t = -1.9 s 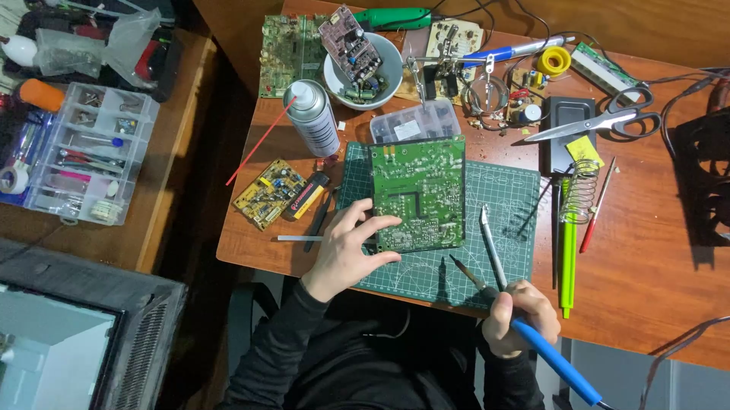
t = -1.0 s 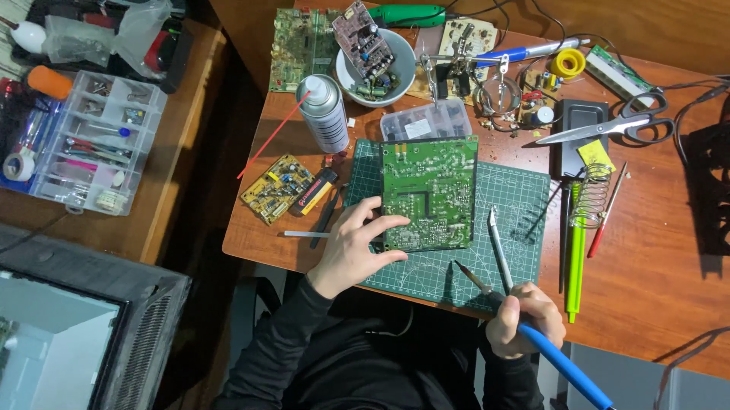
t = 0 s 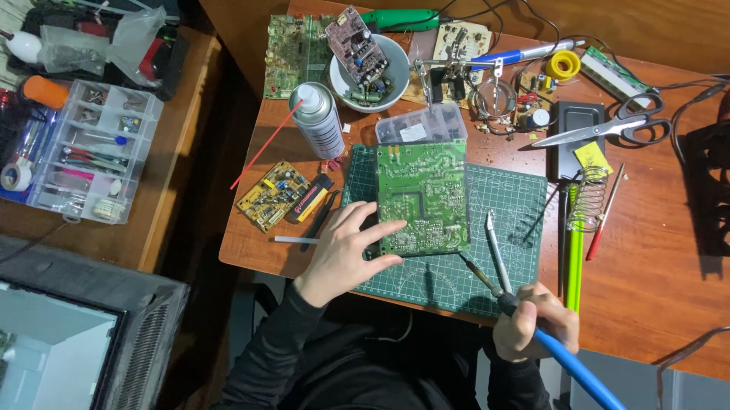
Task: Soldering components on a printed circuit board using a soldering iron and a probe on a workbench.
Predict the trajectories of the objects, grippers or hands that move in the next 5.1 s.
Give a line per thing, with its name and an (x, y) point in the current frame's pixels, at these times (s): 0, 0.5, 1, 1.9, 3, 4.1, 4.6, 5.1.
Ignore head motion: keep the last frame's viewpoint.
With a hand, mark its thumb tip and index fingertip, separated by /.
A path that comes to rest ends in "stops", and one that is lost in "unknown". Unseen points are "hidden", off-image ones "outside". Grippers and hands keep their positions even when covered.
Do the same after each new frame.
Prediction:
blue-handled soldering iron: (538, 335) (544, 321) (550, 321) (542, 312) (552, 317) stops
black curved tweezers: (321, 219) (321, 219) (321, 219) (304, 195) (436, 274) (445, 281) (453, 282) (439, 277)
translucent white stick: (308, 240) (341, 251) (343, 256) stops
left hand: (398, 259)/(402, 222) (351, 260)/(349, 224) (332, 261)/(335, 251) (333, 203)/(336, 193) (441, 281)/(441, 272) (446, 287)/(443, 281) (450, 280)/(446, 285) (441, 284)/(437, 279)
right hand: (530, 302)/(530, 311) (533, 288)/(534, 296) (539, 288)/(542, 297) (537, 284)/(539, 292) (545, 287)/(549, 297) stops

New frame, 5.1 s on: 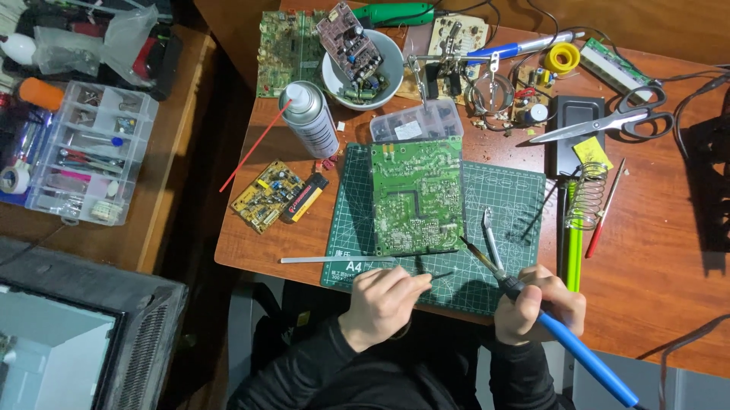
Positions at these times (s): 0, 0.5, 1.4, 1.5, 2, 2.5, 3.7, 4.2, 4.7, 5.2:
blue-handled soldering iron: (542, 317) (525, 309) (510, 306) (510, 305) (508, 305) (504, 306) (504, 308) (501, 308) (505, 307) (508, 307)
black curved tweezers: (427, 279) (416, 255) stops
left hand: (432, 284)/(428, 279) (414, 260)/(413, 255) (412, 256)/(412, 252) stops
right hand: (534, 285)/(537, 297) (515, 279)/(517, 289) (495, 275)/(499, 284) (494, 274)/(499, 284) (492, 275)/(497, 283) (487, 275)/(493, 282) (488, 276)/(494, 286) (485, 276)/(489, 285) (488, 276)/(493, 283) (492, 276)/(497, 285)

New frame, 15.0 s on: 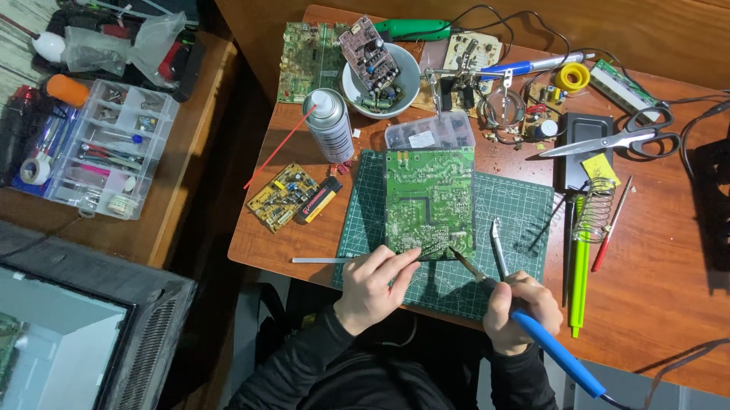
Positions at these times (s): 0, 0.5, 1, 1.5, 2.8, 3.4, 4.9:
black curved tweezers: (419, 255) (416, 256) (416, 256) (415, 256) (412, 252) (413, 254) (409, 266)
left hand: (417, 262)/(418, 249) (416, 261)/(417, 249) (416, 261)/(416, 249) (415, 261)/(415, 249) (413, 259)/(415, 245) (414, 259)/(415, 246) (418, 271)/(402, 269)

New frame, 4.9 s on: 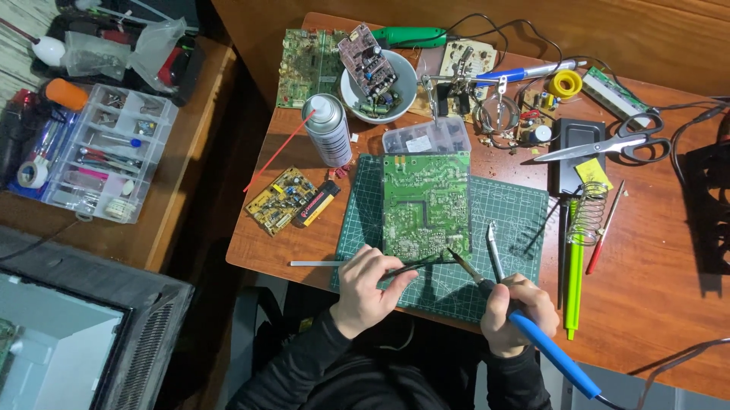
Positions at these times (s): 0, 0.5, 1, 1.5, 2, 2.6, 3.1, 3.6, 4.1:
black curved tweezers: (406, 269) (398, 242) (400, 253) (404, 258) (404, 260) (399, 256) stops
left hand: (415, 273)/(400, 271) (403, 257)/(387, 257) (413, 261)/(391, 265) (412, 263)/(390, 268) (412, 264)/(389, 268) (413, 260)/(385, 268) (412, 257)/(383, 267) (403, 253)/(381, 271) (403, 253)/(383, 271)

